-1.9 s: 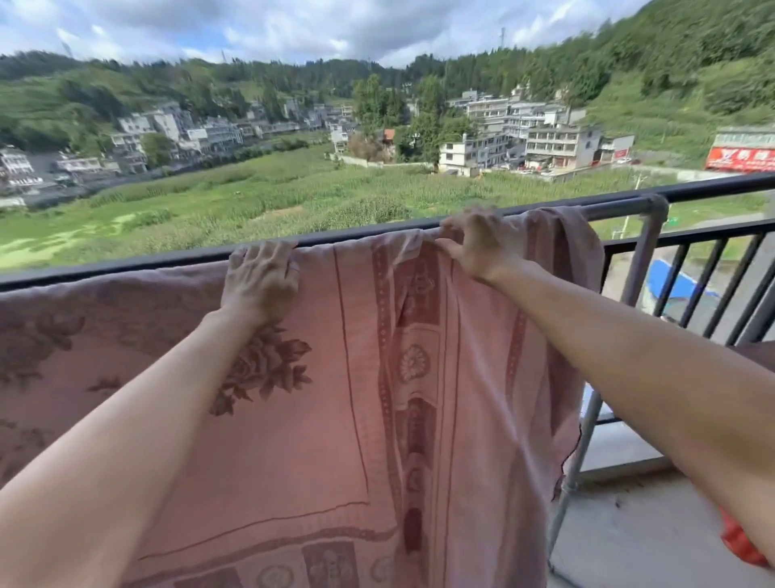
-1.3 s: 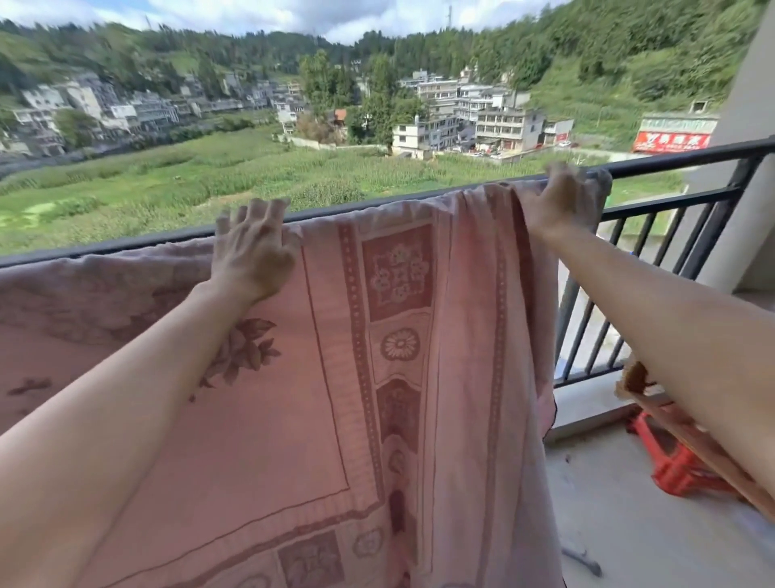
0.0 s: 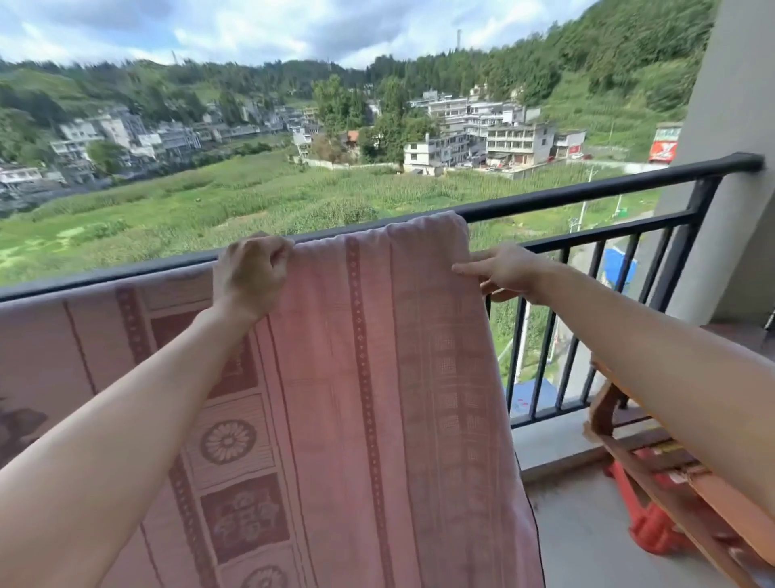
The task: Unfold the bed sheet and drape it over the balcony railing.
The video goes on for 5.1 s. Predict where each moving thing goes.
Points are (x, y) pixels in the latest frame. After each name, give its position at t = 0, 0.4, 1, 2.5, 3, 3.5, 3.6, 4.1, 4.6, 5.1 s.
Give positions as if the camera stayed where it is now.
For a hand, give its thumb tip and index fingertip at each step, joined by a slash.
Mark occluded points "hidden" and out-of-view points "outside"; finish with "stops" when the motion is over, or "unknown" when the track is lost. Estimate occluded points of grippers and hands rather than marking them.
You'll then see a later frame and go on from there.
pink patterned bed sheet: (285, 418) (270, 408) (343, 373) (372, 398) (366, 422) (369, 431) (375, 431) (376, 447) (326, 465) (143, 487)
left hand: (286, 246)/(291, 248) (353, 256)/(350, 257) (448, 251)/(447, 261) (485, 158)/(471, 182) (392, 235)/(381, 242) (359, 248)/(354, 248) (361, 254)/(356, 253) (370, 315)/(353, 302) (292, 351)/(282, 340) outside
right hand: (449, 269)/(457, 281) (488, 231)/(474, 221) (453, 212)/(440, 211) (482, 171)/(477, 176) (474, 202)/(475, 200) (478, 235)/(466, 244) (482, 226)/(469, 223) (492, 223)/(489, 215) (439, 218)/(430, 211) outside

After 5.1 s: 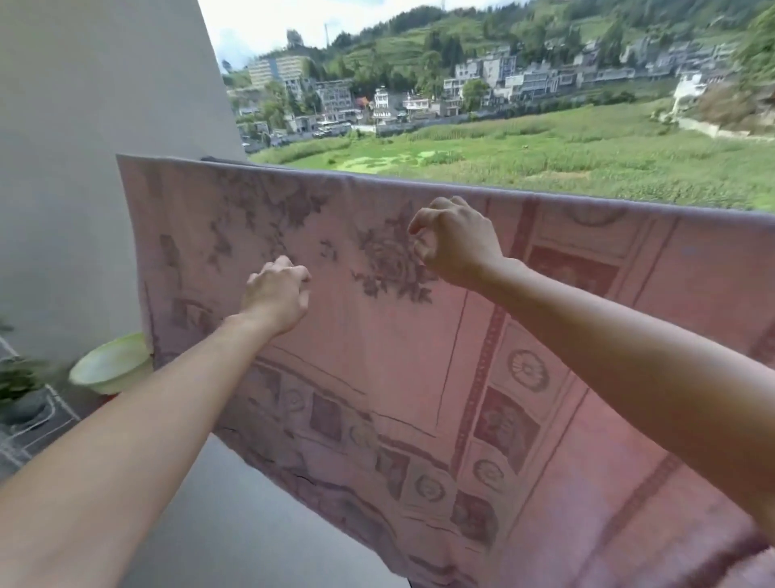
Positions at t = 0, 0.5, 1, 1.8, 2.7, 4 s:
pink patterned bed sheet: (424, 358) (424, 358) (424, 358) (424, 358) (117, 205) (137, 216)
left hand: (305, 288)/(308, 278) (144, 289)/(144, 282) (66, 270)/(63, 265) (96, 198)/(97, 198) (100, 154)/(96, 159) (122, 186)/(125, 186)
right hand: (416, 240)/(411, 229) (232, 216)/(229, 212) (146, 191)/(145, 185) (143, 167)/(145, 158) (120, 149)/(127, 150) (147, 163)/(152, 154)

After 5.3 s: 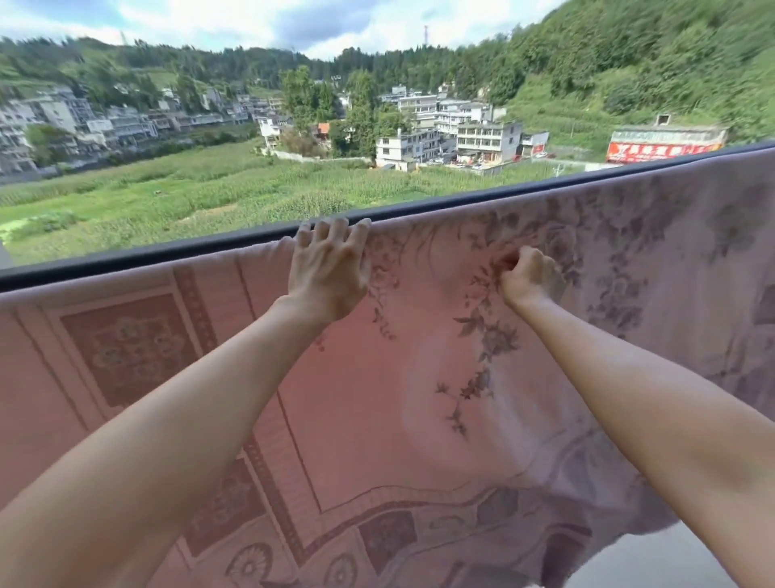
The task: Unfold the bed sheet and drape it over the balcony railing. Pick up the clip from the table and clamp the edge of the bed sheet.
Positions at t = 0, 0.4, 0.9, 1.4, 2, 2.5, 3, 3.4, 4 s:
pink patterned bed sheet: (418, 382) (502, 344) (498, 311) (535, 285) (535, 285) (535, 285) (652, 205) (620, 215) (585, 224)
left hand: (370, 253)/(363, 216) (440, 221)/(439, 213) (428, 234)/(424, 237) (512, 187)/(500, 187) (606, 184)/(610, 174) (683, 186)/(686, 176) (676, 164)/(677, 156) (648, 160)/(649, 155) (662, 184)/(663, 180)
right hand: (508, 270)/(521, 260) (571, 235)/(610, 215) (559, 188)/(549, 184) (573, 213)/(566, 208) (697, 224)/(689, 224) (745, 224)/(744, 223) (740, 182)/(743, 183) (681, 170)/(679, 172) (679, 214)/(680, 217)

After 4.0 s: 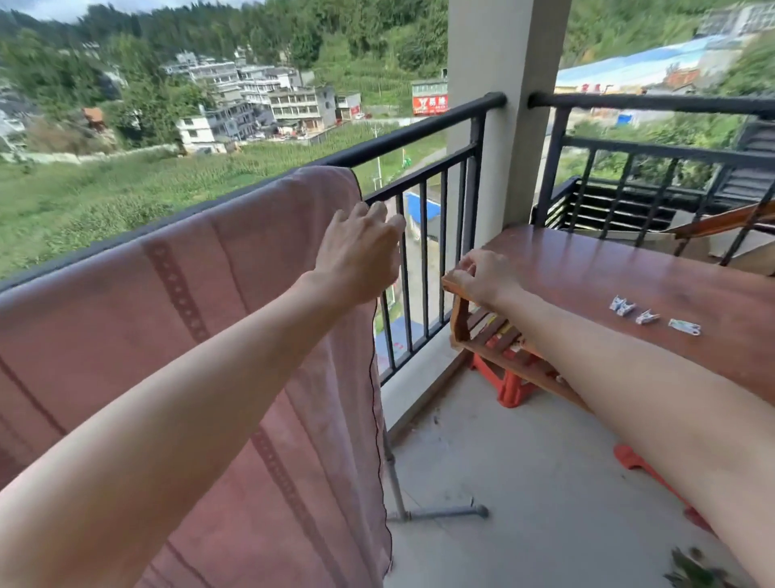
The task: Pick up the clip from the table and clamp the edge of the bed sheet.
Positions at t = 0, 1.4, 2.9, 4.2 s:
white plastic clip: (647, 318) (647, 318) outside hidden
white plastic clip: (685, 327) (685, 327) outside hidden
white plastic clip: (626, 309) (626, 309) outside hidden
white plastic clip: (618, 304) (618, 304) outside hidden
left hand: (391, 240)/(393, 225) (569, 430)/(568, 430) outside unknown
right hand: (454, 272)/(458, 273) (683, 475)/(685, 470) outside unknown

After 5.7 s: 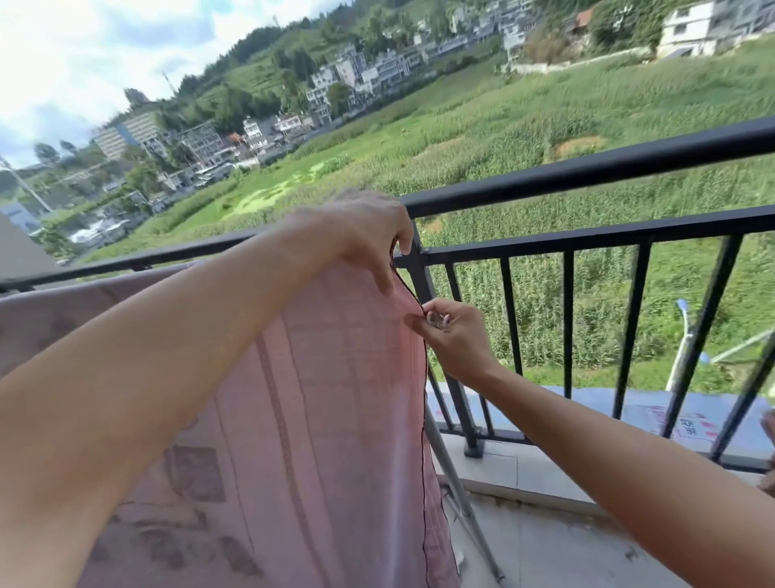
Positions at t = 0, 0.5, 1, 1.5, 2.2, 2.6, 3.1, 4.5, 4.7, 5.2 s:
pink patterned bed sheet: (266, 424) (269, 417) (266, 407) (273, 391) (315, 365) (319, 347) (319, 347) (375, 348) (352, 371) (405, 399)
white plastic clip: (434, 319) (424, 330) (480, 337) (427, 285) (452, 267) (514, 316) stops
white plastic clip: (444, 323) (432, 337) hidden hidden hidden hidden hidden hidden (519, 348) (538, 363)
white plastic clip: hidden hidden hidden hidden hidden (414, 239) (438, 380) hidden hidden hidden
left hand: (401, 293)/(408, 252) (393, 298)/(395, 285) (394, 287)/(396, 283) (402, 265)/(405, 262) (450, 248)/(452, 239) (429, 244)/(436, 223) (438, 376)/(433, 368) (512, 317)/(471, 319) (484, 332)/(479, 344) (508, 371)/(497, 373)
right hand: (403, 311)/(414, 322) (396, 325)/(406, 325) (470, 306)/(467, 332) (444, 288)/(444, 290) (464, 282)/(464, 264) (507, 326)/(507, 319) (475, 396)/(472, 391) (514, 323)/(510, 321) (496, 341)/(495, 333) (505, 363)/(504, 363)

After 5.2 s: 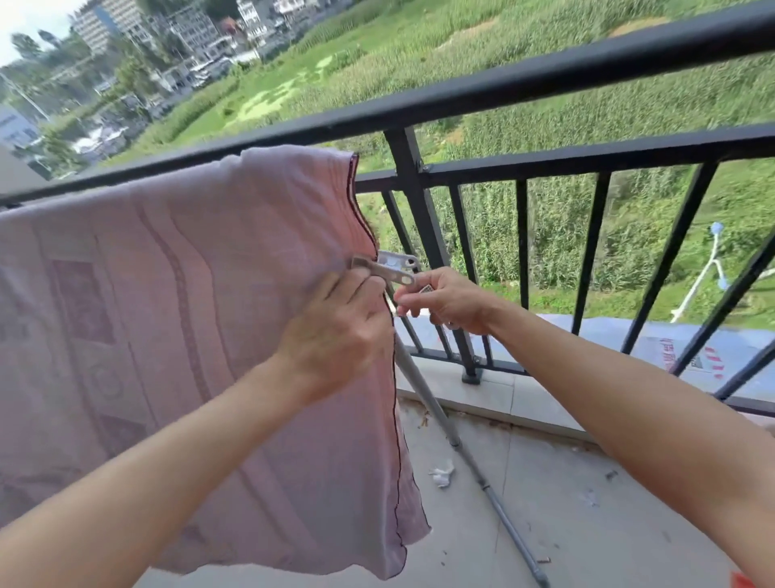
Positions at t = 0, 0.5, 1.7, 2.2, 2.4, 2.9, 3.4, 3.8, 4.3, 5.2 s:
pink patterned bed sheet: (206, 358) (251, 362) (285, 326) (298, 314) (302, 306) (308, 312) (307, 329) (288, 357) (268, 361) (229, 364)
white plastic clip: (438, 308) (502, 407) (478, 471) (508, 461) (503, 456) (522, 457) (542, 480) (528, 487) (480, 477) (404, 431)
left hand: (380, 320)/(367, 321) (386, 302)/(379, 307) (425, 322)/(424, 335) (422, 333)/(417, 350) (425, 363)/(412, 351) (426, 342)/(427, 353) (423, 370)/(420, 371) (416, 372)/(420, 381) (408, 397)/(406, 401) (384, 399)/(393, 415)
right hand: (401, 306)/(399, 306) (467, 390)/(464, 384) (486, 446)/(489, 435) (499, 452)/(491, 453) (491, 448)/(484, 452) (510, 453)/(511, 463) (533, 478)/(532, 487) (523, 486)/(522, 481) (474, 491)/(488, 482) (397, 442)/(409, 425)

